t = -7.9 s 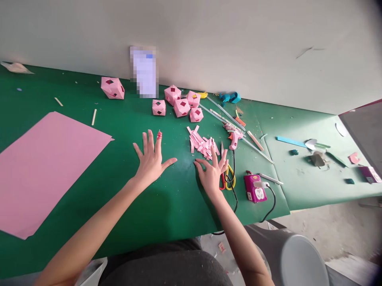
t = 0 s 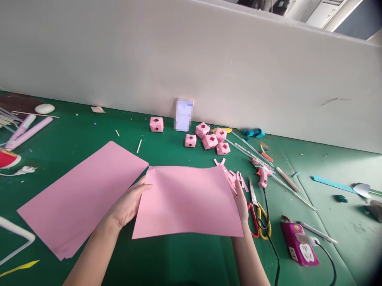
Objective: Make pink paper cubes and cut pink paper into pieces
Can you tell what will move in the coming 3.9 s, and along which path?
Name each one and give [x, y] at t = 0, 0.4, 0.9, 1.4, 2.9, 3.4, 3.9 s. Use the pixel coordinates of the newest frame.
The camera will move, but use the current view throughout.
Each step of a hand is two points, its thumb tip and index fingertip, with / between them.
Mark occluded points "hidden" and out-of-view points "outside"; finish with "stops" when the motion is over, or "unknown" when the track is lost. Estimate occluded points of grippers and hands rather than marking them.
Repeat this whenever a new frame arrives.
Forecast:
pink paper sheet: [187, 200] [182, 200] [178, 188] [196, 166] [186, 157] [192, 163] [194, 187]
left hand: [155, 183]/[154, 173] [153, 186]/[150, 171] [178, 166]/[171, 157] [187, 151]/[184, 139] [193, 149]/[174, 130] [190, 149]/[184, 144] [194, 155]/[184, 165]
right hand: [233, 174]/[219, 172] [218, 186]/[213, 180] [212, 166]/[198, 161] [223, 145]/[223, 137] [187, 168]/[180, 151] unknown

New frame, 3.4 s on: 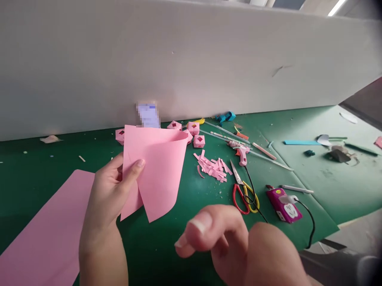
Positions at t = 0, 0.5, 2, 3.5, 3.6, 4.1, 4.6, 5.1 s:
pink paper sheet: [156, 168] [160, 194] [169, 175] [170, 180] [170, 180] [168, 180] [166, 188] [166, 220]
left hand: [146, 156]/[144, 151] [149, 162]/[148, 174] [158, 168]/[160, 163] [163, 171]/[164, 164] [163, 172]/[164, 164] [161, 171]/[158, 154] [162, 177]/[162, 159] [156, 194]/[158, 170]

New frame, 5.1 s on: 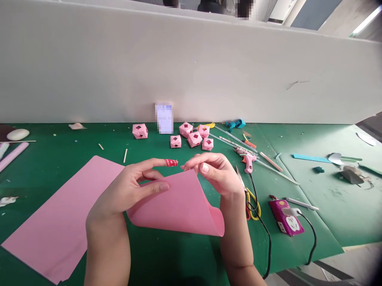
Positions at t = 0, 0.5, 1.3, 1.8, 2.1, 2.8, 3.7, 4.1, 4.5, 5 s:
pink paper sheet: [179, 205] [179, 205] [178, 188] [177, 182] [174, 191] [156, 196] [154, 197] [157, 197] [159, 198] [160, 199]
left hand: [171, 183]/[173, 164] [174, 183]/[176, 166] [175, 176]/[176, 167] [172, 172]/[170, 168] [172, 174]/[170, 171] [169, 173]/[170, 169] [179, 191]/[177, 184] [180, 193]/[177, 184] [180, 196]/[177, 186] [179, 198]/[177, 188]
right hand: [198, 167]/[189, 164] [196, 171]/[191, 169] [194, 160]/[186, 161] [189, 163]/[188, 161] [187, 163]/[187, 164] [178, 164]/[179, 167] [179, 170]/[178, 173] [180, 170]/[178, 172] [187, 165]/[185, 164] [184, 170]/[178, 168]

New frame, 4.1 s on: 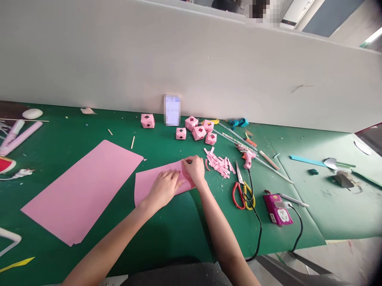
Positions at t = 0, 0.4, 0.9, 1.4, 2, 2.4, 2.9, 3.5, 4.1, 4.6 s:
pink paper sheet: [161, 182] [163, 183] [163, 184] [163, 184] [163, 184] [162, 185] [163, 184] [163, 185] [163, 187] [162, 191]
left hand: [183, 180]/[180, 173] [182, 183]/[179, 175] [181, 185]/[180, 176] [181, 185]/[180, 177] [181, 186]/[180, 176] [180, 188]/[180, 175] [184, 190]/[179, 174] [182, 189]/[178, 173] [180, 191]/[172, 173] [166, 198]/[156, 180]
right hand: [183, 160]/[182, 162] [190, 156]/[189, 155] [187, 160]/[182, 158] [178, 158]/[180, 157] [180, 158]/[181, 158] [190, 157]/[180, 160] [187, 168]/[179, 161] [174, 213]/[183, 191] [176, 212]/[188, 190] [175, 210]/[188, 189]

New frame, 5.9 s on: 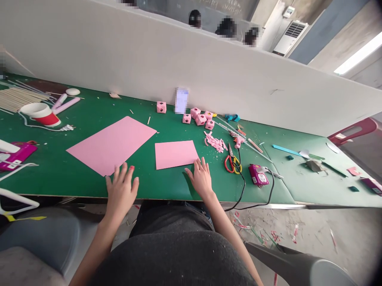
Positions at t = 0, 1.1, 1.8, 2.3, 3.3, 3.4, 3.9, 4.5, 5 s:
left hand: [139, 176]/[135, 166] [165, 183]/[166, 171] [177, 173]/[174, 165] [186, 176]/[184, 169] [182, 176]/[186, 173] [182, 177]/[186, 172] [184, 179]/[183, 166] stops
right hand: [186, 169]/[194, 161] [177, 177]/[181, 169] [183, 172]/[182, 178] [186, 171]/[186, 182] [182, 175]/[180, 180] [182, 175]/[180, 180] [184, 177]/[183, 182] [187, 180]/[188, 184] [186, 178]/[187, 182]

